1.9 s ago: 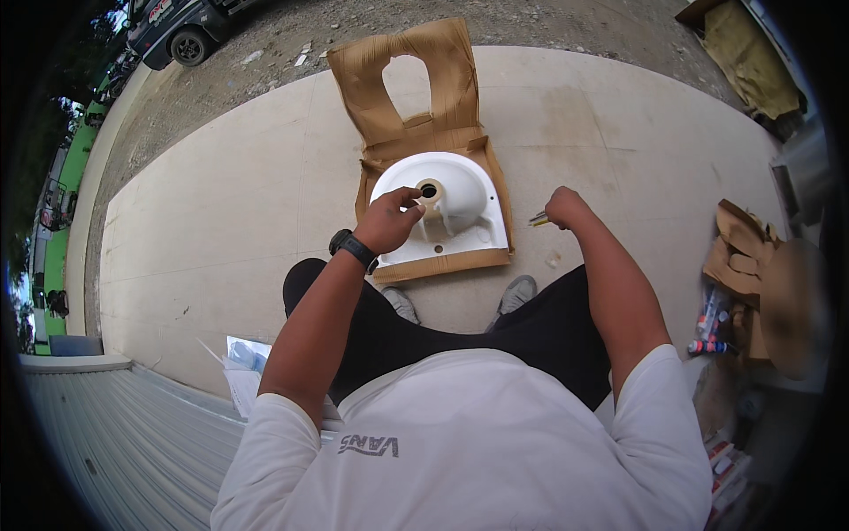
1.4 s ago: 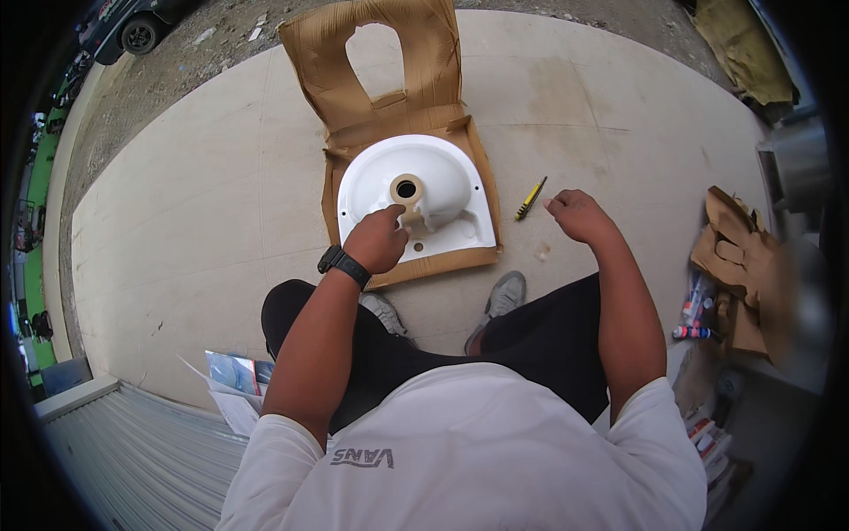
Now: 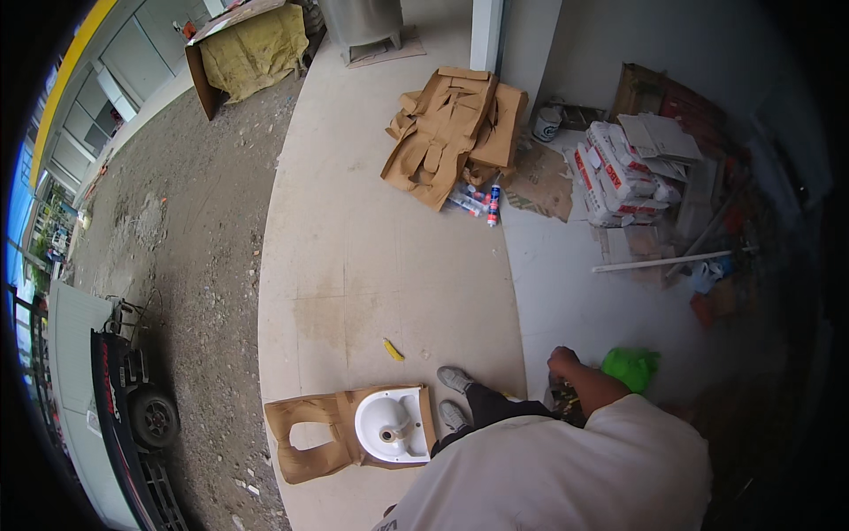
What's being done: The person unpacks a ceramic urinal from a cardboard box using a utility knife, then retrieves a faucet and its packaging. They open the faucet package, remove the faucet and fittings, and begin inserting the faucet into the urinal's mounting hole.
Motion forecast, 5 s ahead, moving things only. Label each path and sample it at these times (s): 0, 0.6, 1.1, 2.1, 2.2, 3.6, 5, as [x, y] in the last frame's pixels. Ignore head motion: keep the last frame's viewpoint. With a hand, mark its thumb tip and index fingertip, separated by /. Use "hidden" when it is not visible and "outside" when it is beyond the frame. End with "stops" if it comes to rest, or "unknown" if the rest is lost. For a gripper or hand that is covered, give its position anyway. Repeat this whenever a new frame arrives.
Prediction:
left hand: [406, 494]/[401, 489] [401, 365]/[398, 359] [557, 255]/[553, 253] [718, 258]/[717, 260] [721, 264]/[719, 266] [776, 311]/[774, 311] [769, 392]/[768, 391]
right hand: [549, 364]/[552, 362] [574, 406]/[573, 407] [640, 333]/[638, 339] [688, 385]/[683, 387] [694, 387]/[689, 391] [769, 390]/[766, 394] [775, 383]/[771, 384]

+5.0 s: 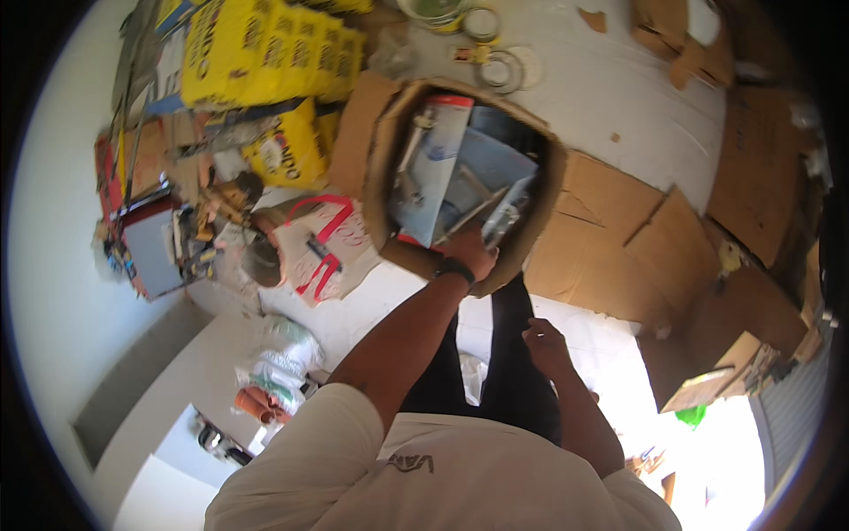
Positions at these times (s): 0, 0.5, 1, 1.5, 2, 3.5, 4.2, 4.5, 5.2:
blue faucet package backing card: [488, 212] [419, 295] [291, 345] [298, 331] [253, 340] [661, 525] [677, 517] [672, 523] [683, 513]
chrome faucet in clear blister: [501, 219] [445, 307] [306, 334] [306, 328] [259, 340] [648, 519] [670, 519] [668, 524] [677, 515]
bagged chrome drain trap: hidden hidden hidden hidden [276, 290] outside outside outside [645, 520]
white bag with pink handles: [322, 248] [322, 248] [336, 236] [368, 220] [264, 277] hidden hidden hidden hidden
left hand: [495, 248]/[480, 240] [398, 349]/[407, 328] [312, 380]/[308, 366] [301, 370]/[303, 359] [264, 375]/[270, 368] outside [682, 520]/[697, 513] [682, 526]/[688, 521] [684, 512]/[685, 510]
right hand: [525, 333]/[531, 322] [460, 306]/[468, 264] [323, 269]/[323, 260] [351, 222]/[354, 215] [284, 301]/[291, 300] outside outside outside [640, 522]/[636, 522]

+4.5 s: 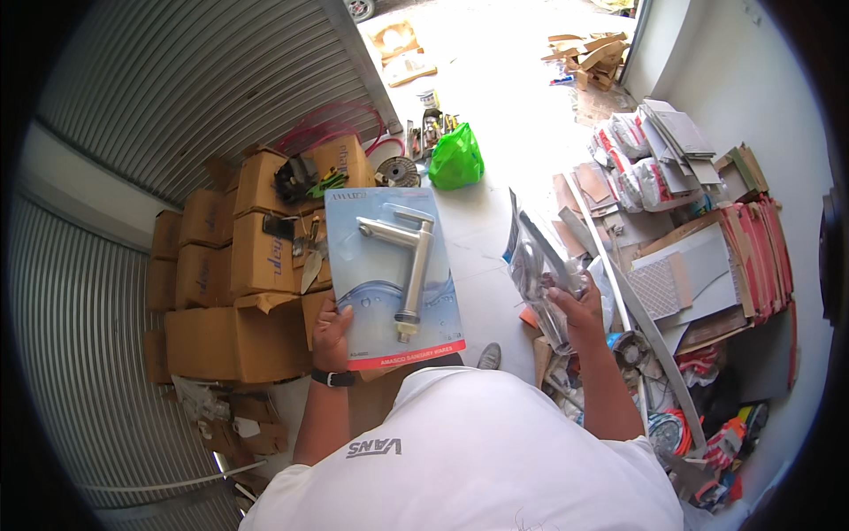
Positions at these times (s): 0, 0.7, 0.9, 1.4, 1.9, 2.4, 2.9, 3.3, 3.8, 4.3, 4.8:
blue faucet package backing card: [394, 276] [468, 66] [492, 41] [477, 9] outside [387, 2] [371, 1] [381, 23] [391, 39] [392, 33] [393, 21]
chrome faucet in clear blister: [413, 265] [482, 73] [498, 48] [479, 12] outside [392, 2] outside [386, 21] [397, 37] [397, 31] [398, 20]
bagged chrome drain trap: [541, 276] [555, 110] [558, 90] [533, 23] [500, 4] outside outside [420, 17] [436, 39] [429, 44] [419, 27]
left hand: [347, 310]/[345, 283] [456, 85]/[457, 86] [471, 54]/[472, 55] [469, 15]/[468, 19] outside/[414, 1] [386, 1]/[386, 4] outside/[370, 3] [377, 23]/[380, 25] [388, 40]/[390, 41] [387, 35]/[389, 36] [383, 26]/[384, 26]
right hand: [555, 292]/[560, 270] [561, 116]/[571, 114] [565, 84]/[572, 87] [537, 21]/[545, 22] outside outside outside [422, 7]/[426, 8] [436, 35]/[440, 33] [430, 43]/[432, 42] [404, 17]/[402, 19]

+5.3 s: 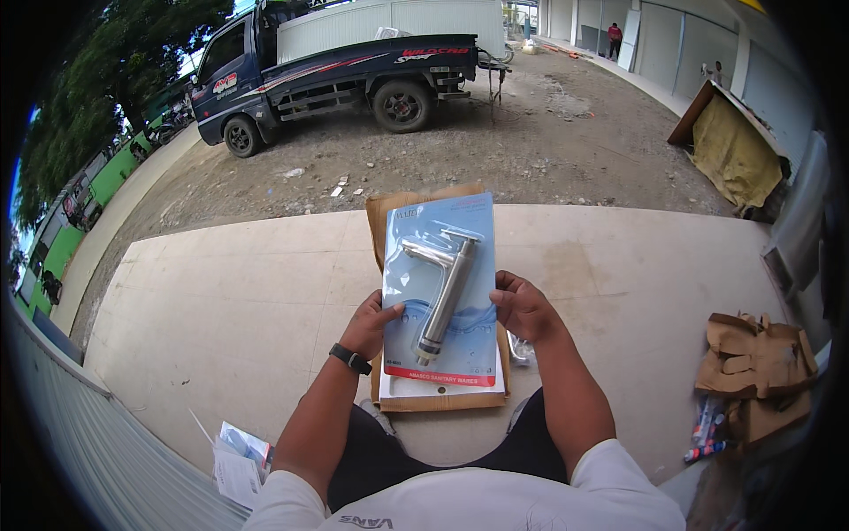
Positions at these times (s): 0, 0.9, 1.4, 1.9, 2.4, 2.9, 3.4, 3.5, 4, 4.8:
blue faucet package backing card: [439, 289] [429, 309] [435, 322] [440, 314] [434, 307] [430, 299] [435, 305] [434, 308] [437, 316] [439, 319]
chrome faucet in clear blister: [444, 292] [434, 315] [447, 338] [448, 332] hidden hidden hidden hidden hidden hidden
left hand: [400, 303]/[402, 293] [419, 310]/[376, 283] [417, 312]/[375, 282] [426, 316]/[411, 301] [417, 326]/[412, 311] [413, 329]/[412, 309] [420, 328]/[414, 311] [420, 327]/[413, 310] [425, 333]/[421, 318] [420, 334]/[424, 333]
right hand: [494, 294]/[485, 282] [464, 334]/[457, 313] [472, 343]/[469, 329] [462, 339]/[468, 332] [435, 358]/[438, 344] [444, 354]/[449, 344] [446, 359]/[449, 353] [445, 359]/[447, 354] [445, 355]/[439, 349] [442, 351]/[440, 348]

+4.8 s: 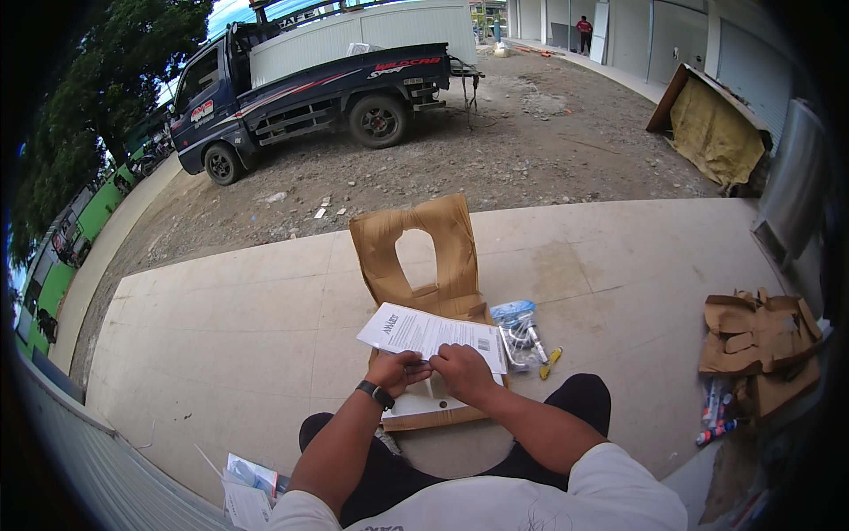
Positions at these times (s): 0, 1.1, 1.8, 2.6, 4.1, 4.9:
blue faucet package backing card: [432, 337] [440, 356] [449, 357] [440, 359] [458, 365] [428, 328]
chrome faucet in clear blister: hidden [429, 355] [434, 364] [431, 365] [453, 382] [410, 345]
left hand: [415, 354]/[419, 352] [430, 356]/[424, 323] [430, 349]/[420, 323] [432, 353]/[414, 324] [439, 358]/[439, 352] [402, 339]/[398, 324]
right hand: [439, 370]/[437, 367] [437, 368]/[439, 339] [459, 343]/[450, 334] [445, 363]/[438, 345] [452, 363]/[446, 345] [464, 373]/[459, 350]

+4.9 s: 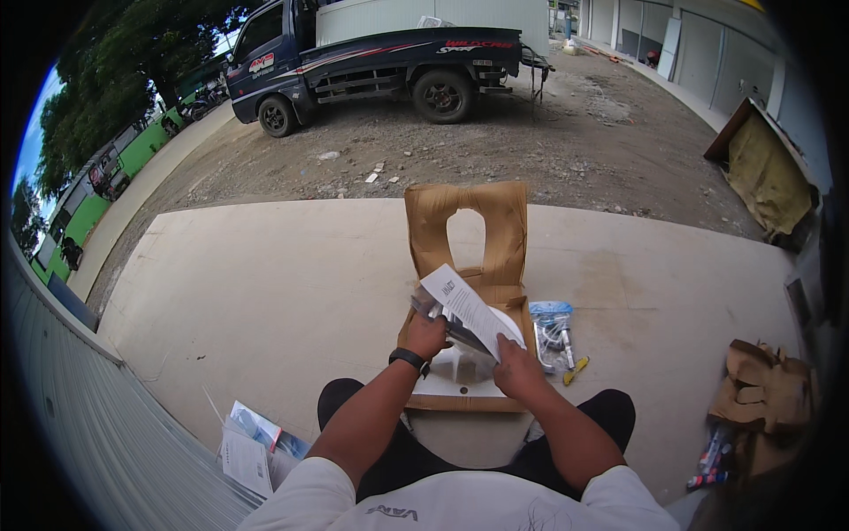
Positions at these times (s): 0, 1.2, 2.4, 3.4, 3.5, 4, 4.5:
blue faucet package backing card: [471, 312] [513, 295] [462, 299] [493, 330] [490, 331] [496, 329] [496, 322]
chrome faucet in clear blister: [448, 325] [452, 317] hidden hidden hidden hidden [476, 398]
left hand: [442, 317]/[441, 301] [447, 328]/[439, 309] [440, 310]/[448, 305] [453, 334]/[462, 332] [452, 327]/[464, 328] [462, 340]/[470, 332] [439, 307]/[454, 303]
right hand: [497, 364]/[498, 340] [536, 328]/[533, 310] [523, 328]/[528, 303] [528, 334]/[537, 302] [525, 332]/[533, 300] [531, 321]/[535, 294] [521, 336]/[524, 302]

